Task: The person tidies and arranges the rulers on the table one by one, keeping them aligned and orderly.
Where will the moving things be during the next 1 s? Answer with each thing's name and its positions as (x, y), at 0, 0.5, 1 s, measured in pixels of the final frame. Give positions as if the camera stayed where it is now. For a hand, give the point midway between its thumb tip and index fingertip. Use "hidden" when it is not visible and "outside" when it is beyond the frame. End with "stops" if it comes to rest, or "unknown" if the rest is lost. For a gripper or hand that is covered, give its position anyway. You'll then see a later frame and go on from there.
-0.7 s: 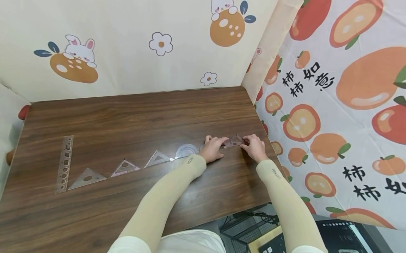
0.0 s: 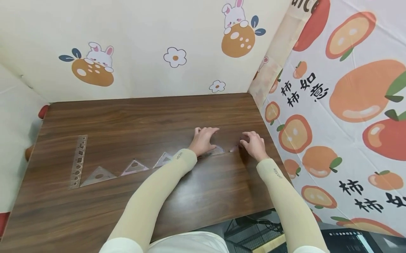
left hand: (218, 138) (189, 127) (162, 122)
right hand: (243, 137) (229, 125) (214, 121)

